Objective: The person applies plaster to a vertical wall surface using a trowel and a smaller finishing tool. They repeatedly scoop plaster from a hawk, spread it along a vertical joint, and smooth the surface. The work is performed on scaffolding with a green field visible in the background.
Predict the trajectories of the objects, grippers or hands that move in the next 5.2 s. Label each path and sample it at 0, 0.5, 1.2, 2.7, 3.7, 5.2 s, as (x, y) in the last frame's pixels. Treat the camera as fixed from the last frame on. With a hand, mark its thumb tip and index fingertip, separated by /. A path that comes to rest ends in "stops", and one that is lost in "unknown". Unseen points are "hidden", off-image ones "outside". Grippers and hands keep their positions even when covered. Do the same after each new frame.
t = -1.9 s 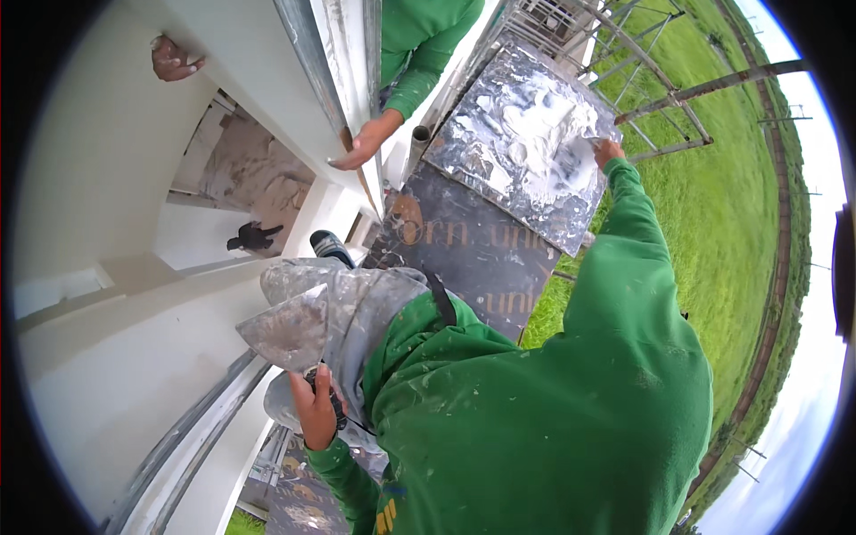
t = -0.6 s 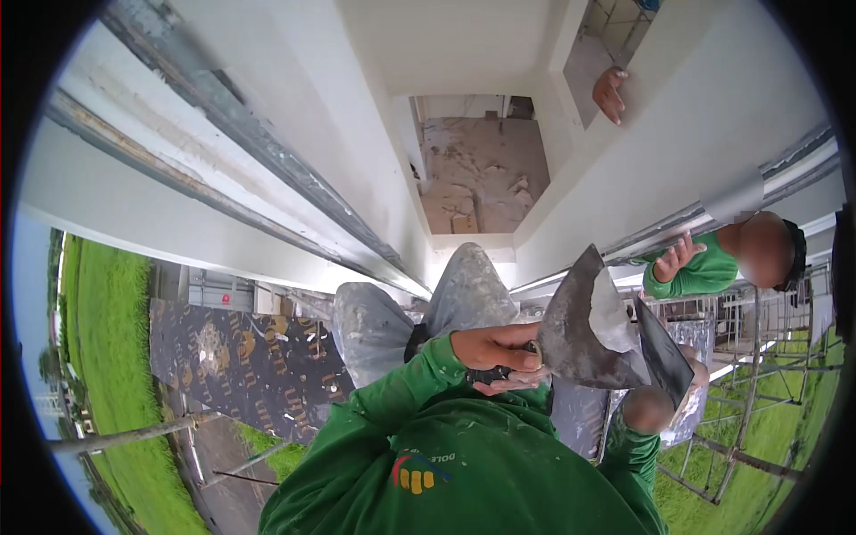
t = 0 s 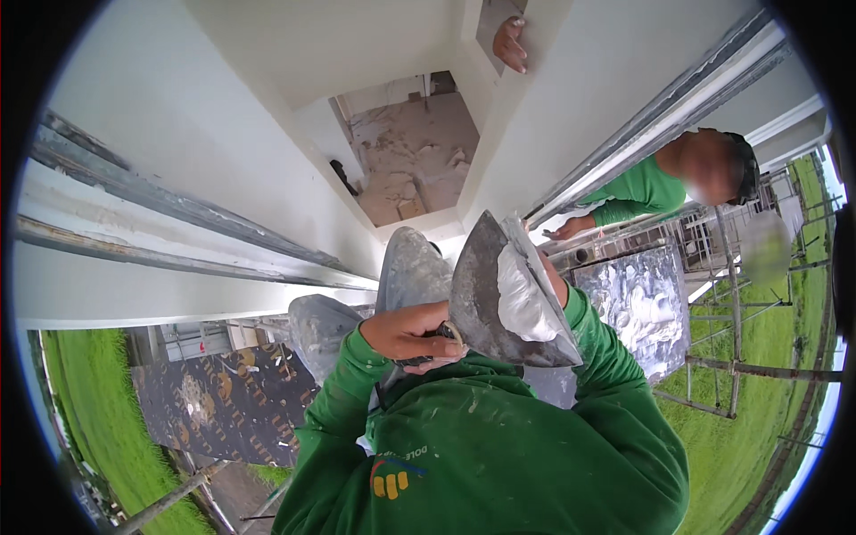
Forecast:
wide putty knife with black handle: (495, 305) (360, 233) (241, 380) (294, 327) (286, 361) (252, 403)
small rectangular steel scraper: (552, 256) (509, 211) (348, 241) outside (288, 195) (354, 220)
left hand: (450, 348)/(471, 326) (381, 308)/(353, 314) (278, 408)/(254, 386) (312, 388)/(299, 364) (316, 399)/(304, 376) (269, 445)/(249, 396)
right hand: (503, 240)/(480, 250) (523, 252)/(508, 236) (352, 226)/(350, 228) (132, 7)/(127, 15) (276, 178)/(277, 182) (349, 216)/(352, 209)

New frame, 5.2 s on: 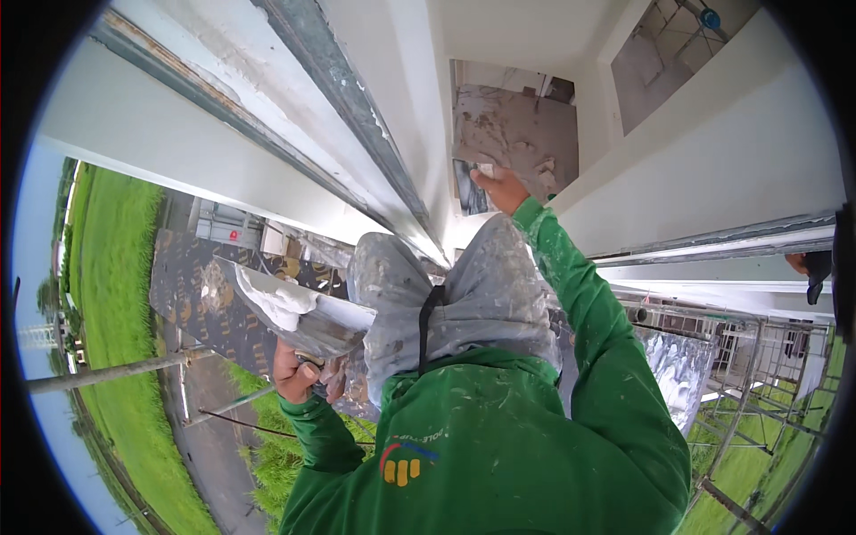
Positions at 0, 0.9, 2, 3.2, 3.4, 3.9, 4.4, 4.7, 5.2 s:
wide putty knife with black handle: (305, 321) (354, 303) (330, 327) (391, 294) (379, 285) (410, 224) (380, 258) (473, 284) (409, 208)
small rectangular steel scraper: (472, 186) (414, 81) (444, 188) hidden outside (527, 212) (584, 200) (530, 258) (528, 189)
left hand: (307, 371)/(302, 312) (350, 354)/(354, 304) (333, 375)/(331, 328) (383, 352)/(394, 295) (364, 346)/(385, 287) (395, 277)/(400, 227) (401, 310)/(412, 289) (424, 338)/(462, 306) (439, 294)/(432, 245)
right hand: (470, 180)/(473, 175) (402, 46)/(398, 51) (442, 179)/(442, 176) unknown

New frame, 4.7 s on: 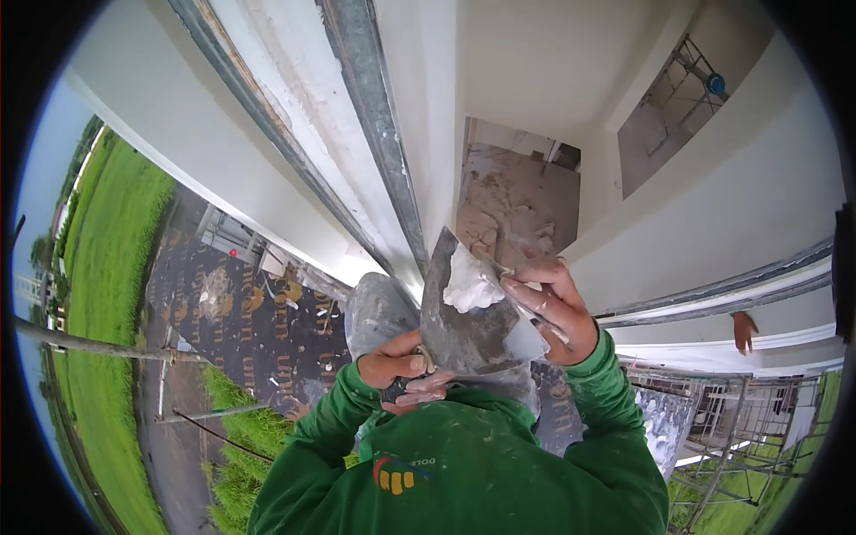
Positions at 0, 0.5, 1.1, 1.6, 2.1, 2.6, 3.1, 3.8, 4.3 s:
wide putty knife with black handle: (468, 318) (425, 246) (306, 273) (323, 275) (331, 280) (349, 284) (392, 281) (395, 293) (358, 308)
small rectangular steel scraper: (519, 297) (523, 241) hidden outside outside outside (461, 289) (516, 163) hidden
left hand: (421, 359)/(456, 337) (441, 319)/(439, 280) (335, 327)/(327, 295) (346, 328)/(343, 304) (353, 333)/(351, 307) (365, 338)/(361, 307) (349, 340)/(387, 307) (373, 318)/(388, 281) (373, 334)/(371, 337)
right hand: (525, 331)/(515, 285) (533, 287)/(505, 269) unknown

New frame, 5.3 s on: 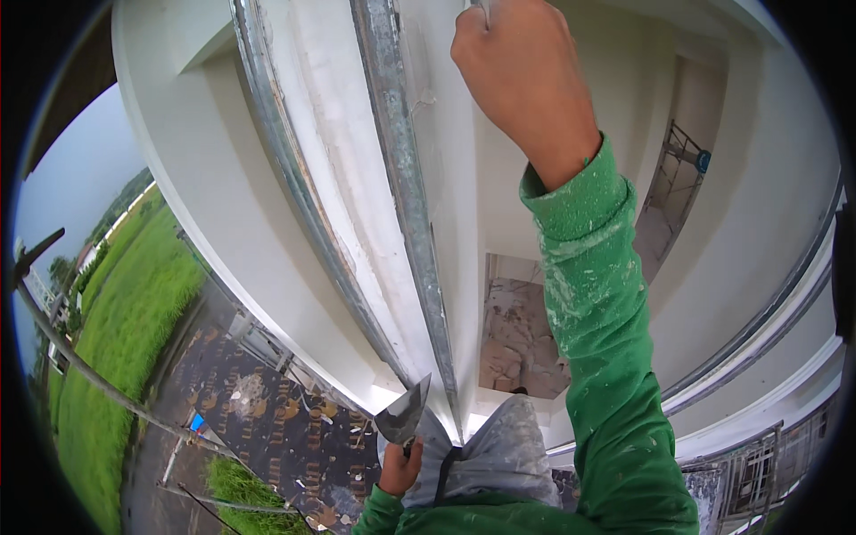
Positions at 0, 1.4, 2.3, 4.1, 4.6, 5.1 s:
wide putty knife with black handle: (403, 415) (449, 397) (439, 365) (442, 396) (387, 430) (396, 422)
small rectangular steel scraper: (483, 11) (520, 376) (496, 345) (543, 78) (441, 39) (502, 24)
left hand: (420, 442)/(417, 454) (421, 402)/(440, 387) (462, 425)/(457, 403) (425, 424)/(434, 386) (401, 456)/(395, 455) (411, 444)/(407, 446)
right hand: (465, 39)/(475, 42) (536, 348)/(524, 339) (502, 378)/(492, 379) (548, 120)/(537, 99) (454, 72)/(424, 32) (476, 26)/outside

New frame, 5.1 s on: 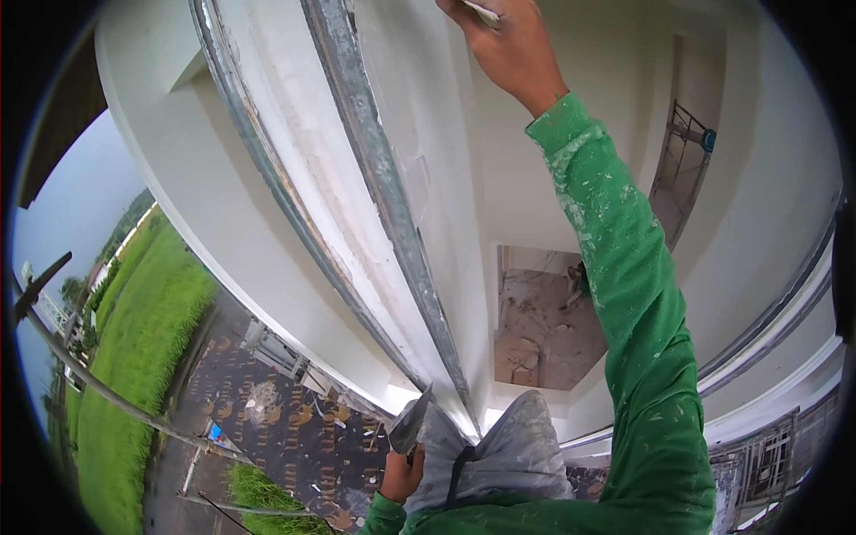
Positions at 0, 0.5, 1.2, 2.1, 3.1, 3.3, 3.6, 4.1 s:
wide putty knife with black handle: (408, 425) (399, 435) (463, 391) (361, 353) (361, 394) (364, 393) (362, 407) (417, 399)
small rectangular steel scraper: (476, 9) (448, 219) (522, 356) outside (473, 81) outside (424, 123) (504, 301)
left hand: (422, 447)/(419, 449) (418, 463)/(413, 466) (437, 432)/(462, 397) (388, 404)/(380, 379) (386, 432)/(382, 418) (389, 433)/(384, 418) (384, 441)/(379, 426) (416, 436)/(429, 414)
right hand: (449, 15)/outside (461, 230)/(436, 211) (560, 376)/(509, 356) (467, 29)/outside (488, 98)/(456, 60) outside (453, 146)/(412, 114) (513, 322)/(492, 293)

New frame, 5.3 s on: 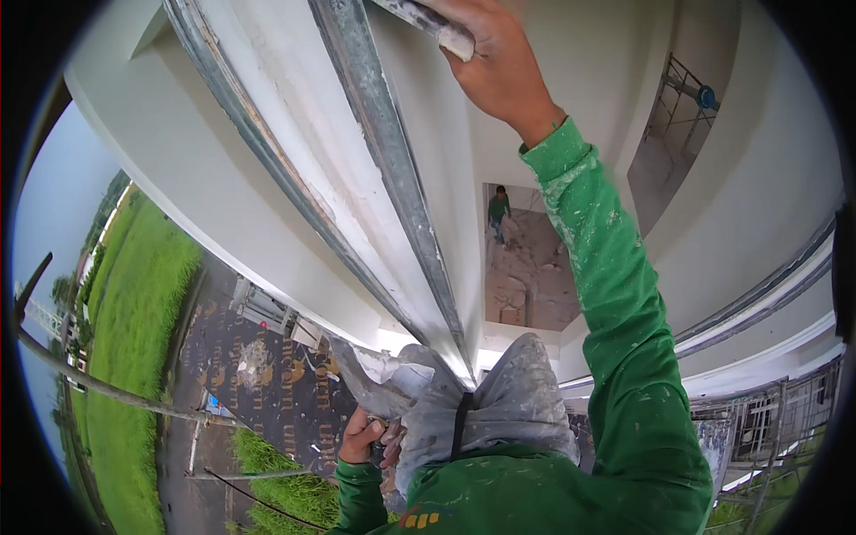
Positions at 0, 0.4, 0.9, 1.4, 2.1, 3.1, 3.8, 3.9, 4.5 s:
wide putty knife with black handle: (379, 384) (382, 386) (430, 395) (400, 414) (430, 394) (468, 371) (424, 357) (418, 336) (427, 367)
small rectangular steel scraper: (425, 19) (461, 225) (472, 388) (487, 311) (462, 233) hidden (496, 332) (545, 308) (576, 317)
left hand: (376, 423)/(386, 394) (381, 426)/(390, 394) (410, 437)/(432, 409) (387, 448)/(397, 415) (412, 435)/(430, 408) (455, 411)/(472, 395) (422, 406)/(439, 379) (431, 390)/(439, 356) (443, 412)/(458, 395)
right hand: (435, 32)/outside (468, 241)/(445, 222) (483, 394)/(469, 375) (485, 311)/(484, 305) (464, 211)/(459, 214) unknown

